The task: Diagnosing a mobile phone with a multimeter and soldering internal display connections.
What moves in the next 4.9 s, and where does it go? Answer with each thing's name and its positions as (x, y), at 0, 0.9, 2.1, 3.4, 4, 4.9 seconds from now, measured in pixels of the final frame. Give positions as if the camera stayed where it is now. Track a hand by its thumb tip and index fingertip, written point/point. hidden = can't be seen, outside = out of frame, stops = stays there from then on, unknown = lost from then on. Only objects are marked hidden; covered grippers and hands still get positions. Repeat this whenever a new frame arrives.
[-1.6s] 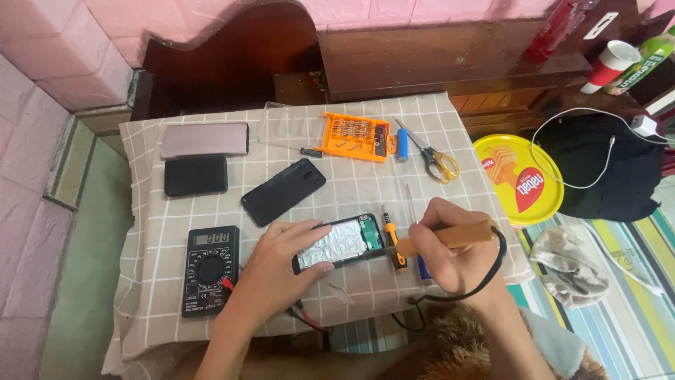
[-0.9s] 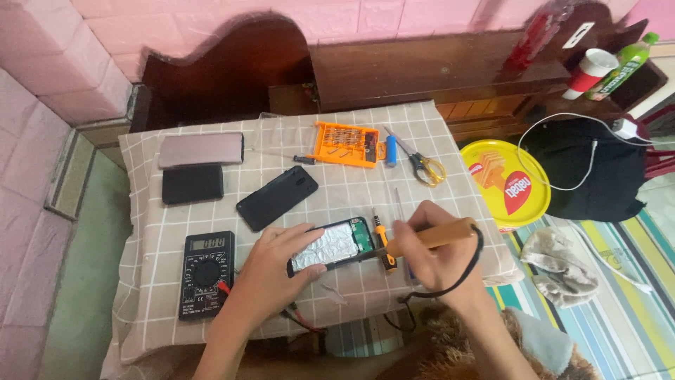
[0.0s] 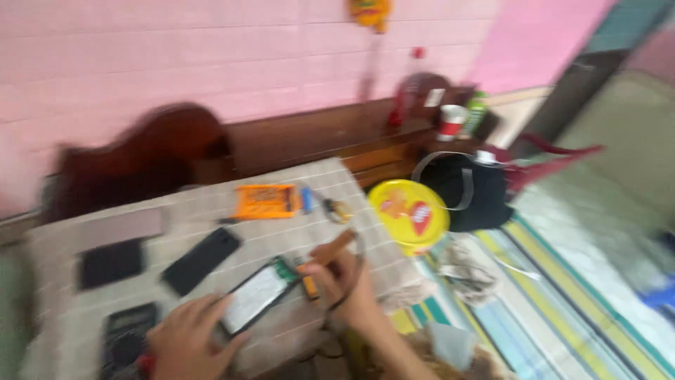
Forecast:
wooden-handled soldering iron: (327, 254) (322, 260) (322, 272) (331, 284) (304, 298) (316, 300)
right hand: (308, 264)/(316, 255) (299, 266)/(303, 273) (292, 272)/(295, 282) (308, 284)/(307, 294) (273, 294)/(279, 297) (286, 294)/(295, 308)

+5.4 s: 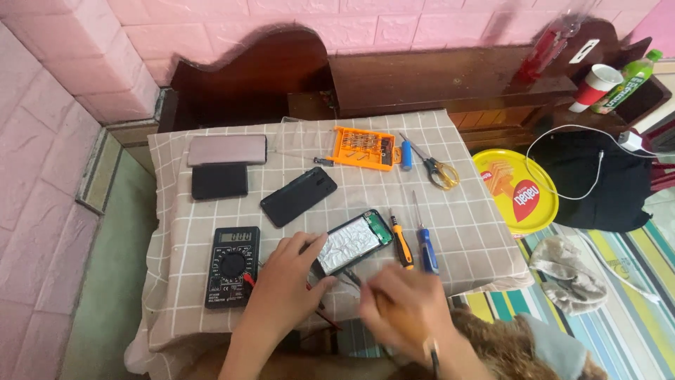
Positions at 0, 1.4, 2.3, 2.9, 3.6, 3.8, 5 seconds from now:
wooden-handled soldering iron: (390, 311) (373, 259) (414, 279) (394, 261) (407, 324) (446, 315) (450, 299)
left hand: (334, 282)/(329, 236) (330, 276)/(330, 238) (332, 274)/(323, 236) (333, 274)/(325, 236) (336, 269)/(325, 236) (326, 269)/(322, 238) (346, 270)/(328, 245)
right hand: (361, 285)/(373, 297) (351, 249)/(371, 268) (387, 263)/(390, 276) (368, 249)/(385, 268) (383, 311)/(387, 308) (415, 292)/(414, 298) (427, 277)/(423, 282)

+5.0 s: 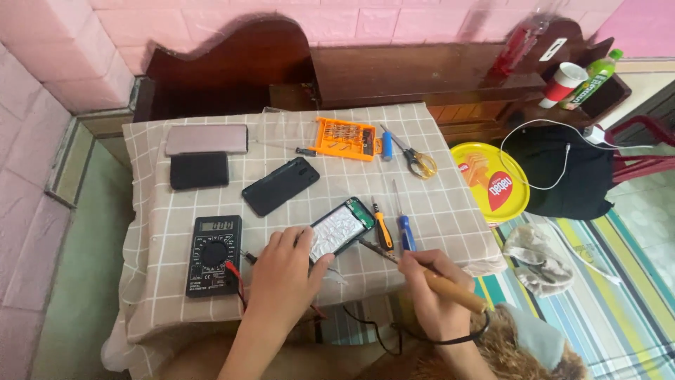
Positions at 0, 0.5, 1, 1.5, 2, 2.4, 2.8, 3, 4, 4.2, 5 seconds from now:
wooden-handled soldering iron: (429, 280) (430, 264) (416, 287) (415, 277) (410, 262) (459, 269) (451, 263) (444, 259) (449, 274) (432, 257) (414, 285)
silver foil-wrapped battery: (333, 232) (333, 233) (334, 230) (334, 231) (325, 237) (352, 229) stops
left hand: (330, 256)/(313, 233) (328, 255)/(311, 233) (330, 258)/(312, 234) (326, 255)/(312, 241) (345, 274)/(310, 243) (350, 263)/(351, 235) (350, 259)/(339, 207) (352, 257)/(331, 207) (339, 253)/(318, 226) stops
right hand: (408, 260)/(405, 264) (406, 249)/(402, 263) (391, 264)/(391, 267) (387, 257)/(388, 268) (389, 242)/(387, 249) (431, 246)/(428, 254) (429, 248)/(424, 264) (422, 242)/(419, 260) (427, 246)/(420, 263) (412, 243)/(412, 258) (388, 259)/(400, 282)

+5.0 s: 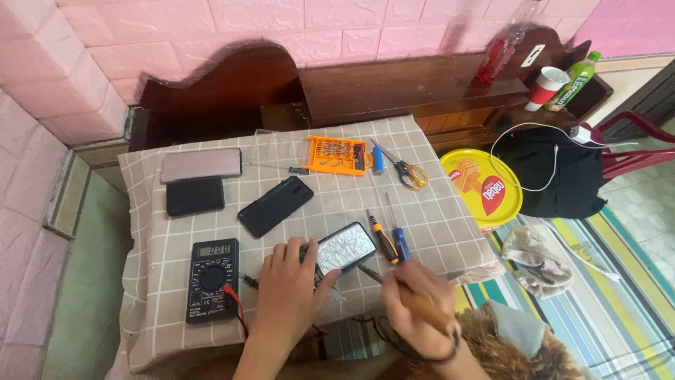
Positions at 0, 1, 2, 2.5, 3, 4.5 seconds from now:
wooden-handled soldering iron: (409, 299) (414, 270) (426, 295) (422, 293) (418, 297) (445, 302)
silver foil-wrapped battery: (344, 248) (343, 248) (349, 244) (347, 236) (337, 193) (275, 211)
left hand: (336, 270)/(313, 242) (334, 274)/(316, 249) (346, 265)/(334, 239) (344, 252)/(331, 246) (320, 202)/(321, 214) (331, 285)/(314, 242)
right hand: (382, 274)/(395, 296) (393, 257)/(397, 272) (407, 276)/(400, 282) (403, 278)/(395, 283) (398, 280)/(389, 280) (425, 281)/(417, 279)

